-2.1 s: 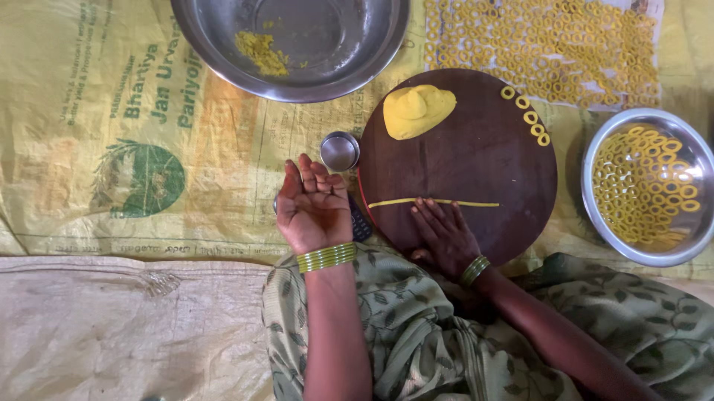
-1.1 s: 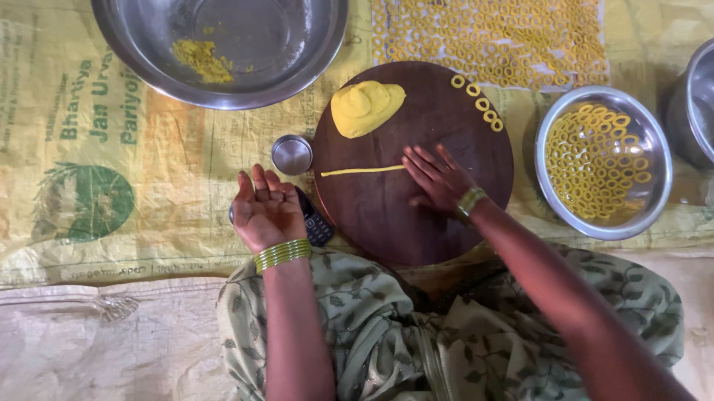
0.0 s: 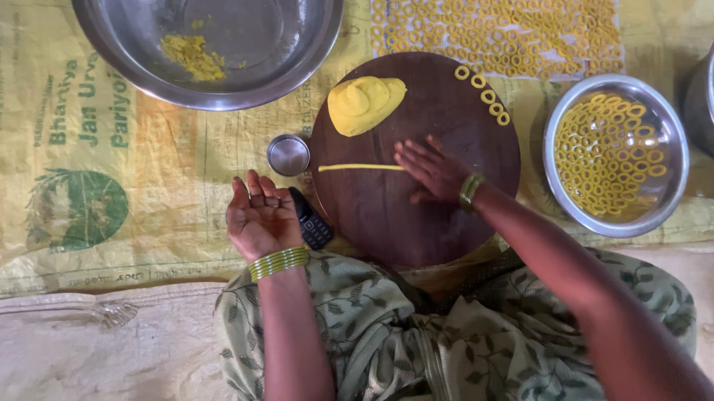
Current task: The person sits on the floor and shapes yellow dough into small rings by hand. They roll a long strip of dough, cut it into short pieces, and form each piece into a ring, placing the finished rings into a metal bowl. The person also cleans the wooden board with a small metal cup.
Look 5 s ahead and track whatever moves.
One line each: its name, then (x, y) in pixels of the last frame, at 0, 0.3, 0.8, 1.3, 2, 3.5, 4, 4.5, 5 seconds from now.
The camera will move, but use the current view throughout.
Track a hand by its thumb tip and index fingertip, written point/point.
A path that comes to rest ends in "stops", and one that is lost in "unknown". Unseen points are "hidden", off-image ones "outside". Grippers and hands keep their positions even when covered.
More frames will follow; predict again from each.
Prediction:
long yellow dough strip: (387, 167) (389, 194) (385, 180) (389, 162) (392, 167) (400, 155) (387, 164) stops
left hand: (237, 190)/(239, 179) (239, 191)/(243, 179) (240, 190)/(244, 181) (241, 189)/(242, 180) (243, 187)/(244, 175) (243, 186)/(249, 182) (262, 191)/(267, 188) (436, 159)/(435, 160) (425, 164)/(425, 163)
right hand: (412, 200)/(398, 155) (422, 244)/(399, 200) (423, 221)/(406, 175) (426, 180)/(418, 133) (437, 183)/(428, 138) (478, 175)/(478, 127) (471, 163)/(468, 144) (455, 221)/(461, 202) (438, 215)/(459, 179)

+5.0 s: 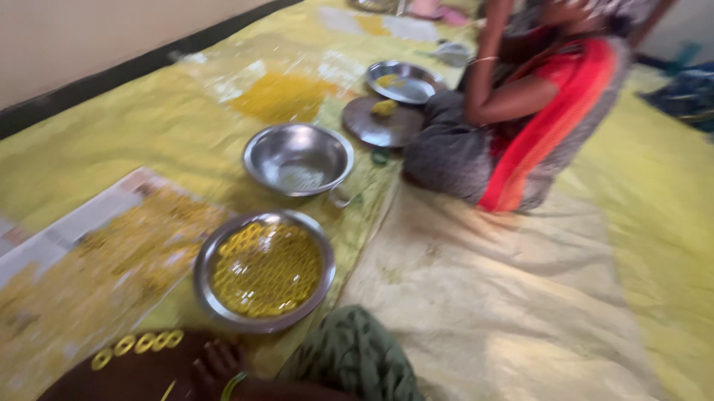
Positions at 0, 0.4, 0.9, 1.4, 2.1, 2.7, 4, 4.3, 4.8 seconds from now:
long yellow dough strip: (168, 391) (168, 391) outside outside outside outside outside outside outside
left hand: (143, 397)/(145, 393) outside outside outside outside outside outside outside outside
right hand: outside/(187, 364) (216, 382)/(195, 322) (149, 384)/(138, 383) (152, 389)/(150, 385) outside outside outside outside outside

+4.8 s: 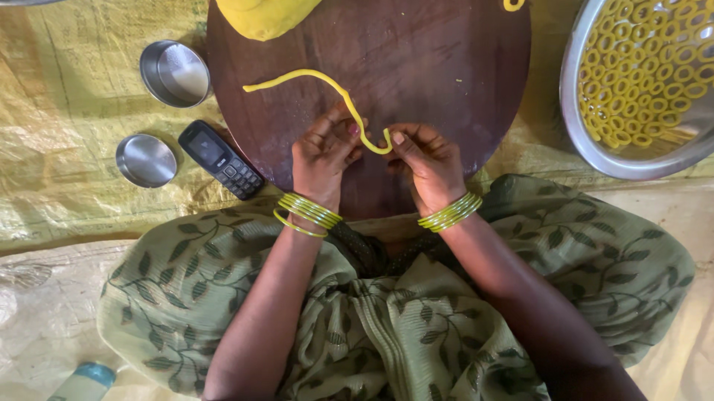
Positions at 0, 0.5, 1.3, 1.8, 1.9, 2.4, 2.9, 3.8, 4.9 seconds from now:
long yellow dough strip: (332, 84) (334, 83) (330, 91) (324, 84) (314, 86) (315, 89) stops
small yellow dough ring: hidden hidden hidden hidden hidden (353, 154) (362, 136) (366, 140) (365, 131)
left hand: (355, 129)/(351, 106) (362, 139)/(358, 107) (364, 145)/(360, 109) (354, 159)/(352, 115) (353, 165)/(330, 100) (344, 145)/(278, 76) (346, 133)/(305, 84) (353, 135)/(319, 90) (352, 132)/(324, 93)
right hand: (397, 136)/(391, 129) (386, 146)/(380, 135) (378, 153)/(372, 141) (385, 159)/(366, 141) (377, 166)/(358, 148) (407, 124)/(404, 97) (371, 140)/(370, 121) (381, 142)/(372, 122) (380, 135)/(374, 114)

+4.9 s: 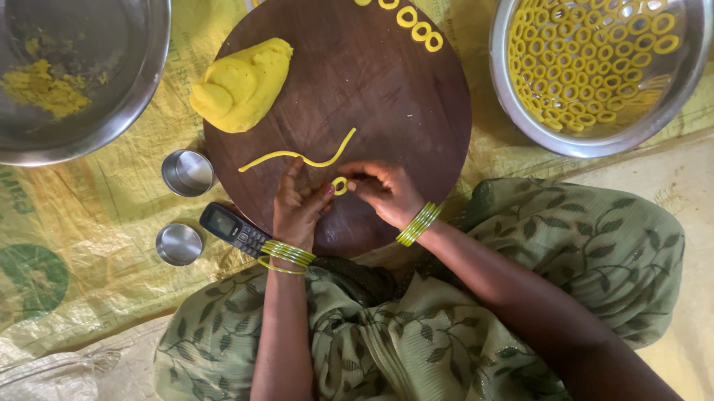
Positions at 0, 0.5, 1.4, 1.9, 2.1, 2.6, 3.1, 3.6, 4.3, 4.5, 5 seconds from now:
long yellow dough strip: (303, 159) (303, 159) (303, 159) (303, 159) (303, 159) (303, 159) (303, 159) (296, 165) (300, 176) (303, 180) (310, 180)
small yellow dough ring: (339, 186) (338, 187) (327, 183) (329, 194) (333, 199) (394, 125) (407, 96) stops
left hand: (328, 189)/(302, 161) (332, 190)/(297, 157) (320, 193)/(303, 155) (321, 193)/(299, 166) (328, 199)/(304, 167) (327, 206)/(295, 169) (287, 196)/(275, 177) (330, 198)/(332, 185) (330, 180)/(342, 180) (323, 179)/(332, 174) (324, 187)/(327, 175)
right hand: (349, 187)/(341, 171) (346, 190)/(338, 178) (355, 175)/(347, 165) (344, 185)/(336, 172) (341, 188)/(332, 180) (396, 123)/(398, 111) (354, 178)/(352, 160) (350, 157)/(345, 157) (357, 199)/(342, 194) (370, 214)/(358, 198) (359, 181)/(355, 171)

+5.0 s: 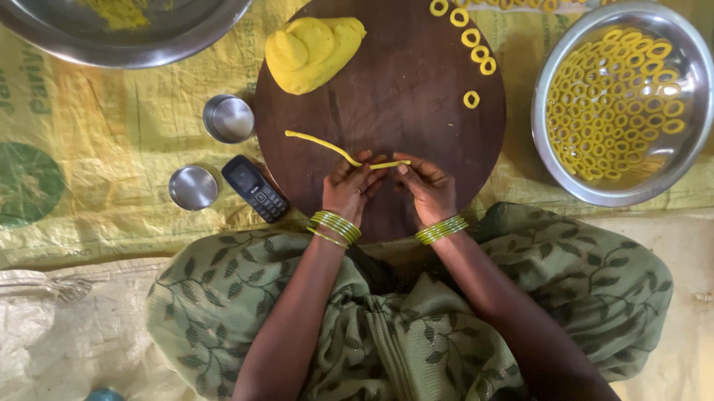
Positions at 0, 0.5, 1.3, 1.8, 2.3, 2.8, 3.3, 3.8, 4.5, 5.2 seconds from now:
long yellow dough strip: (347, 156) (345, 152) (355, 138) (355, 136) (351, 137) (341, 147) (348, 158) stops
left hand: (365, 164)/(368, 154) (357, 160)/(360, 145) (368, 160)/(367, 148) (365, 162)/(364, 147) (367, 171)/(365, 153) (367, 186)/(345, 147) (365, 167)/(345, 142) (364, 167)/(347, 145) (365, 176)/(349, 150) (368, 178)/(366, 158)
right hand: (401, 166)/(397, 156) (399, 166)/(394, 152) (389, 171)/(384, 160) (385, 173)/(380, 165) (386, 170)/(382, 158) (378, 185)/(371, 174) (400, 172)/(394, 151) (386, 174)/(383, 164) (400, 175)/(382, 151) (405, 182)/(401, 174)

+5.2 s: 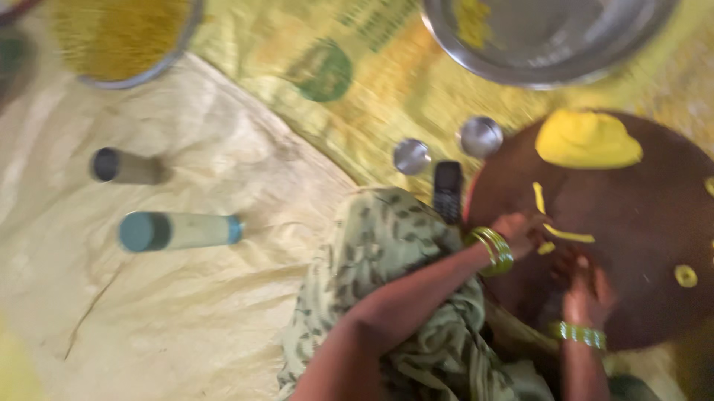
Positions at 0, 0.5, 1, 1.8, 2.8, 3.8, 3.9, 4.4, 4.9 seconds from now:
long yellow dough strip: (550, 228) (550, 228) (550, 228) (550, 228) (550, 228) (550, 228) (550, 228) (550, 228) (528, 207)
small yellow dough ring: (546, 247) (533, 253) (550, 267) (562, 228) (550, 236) (546, 241) (556, 242) (683, 257) (683, 257)
left hand: (542, 236)/(554, 221) (535, 247)/(533, 217) (549, 268)/(547, 251) (537, 238)/(542, 208) (534, 233)/(537, 212) (524, 226)/(533, 206) (519, 223)/(531, 203) (516, 209)/(524, 200) (505, 219)/(516, 212)
right hand: (581, 260)/(578, 254) (578, 249)/(594, 260) (606, 288)/(603, 276) (560, 241)/(558, 231) (549, 245)/(555, 231) (545, 245)/(545, 238) (558, 247)/(561, 242) (550, 253)/(573, 239) (567, 223)/(573, 212)

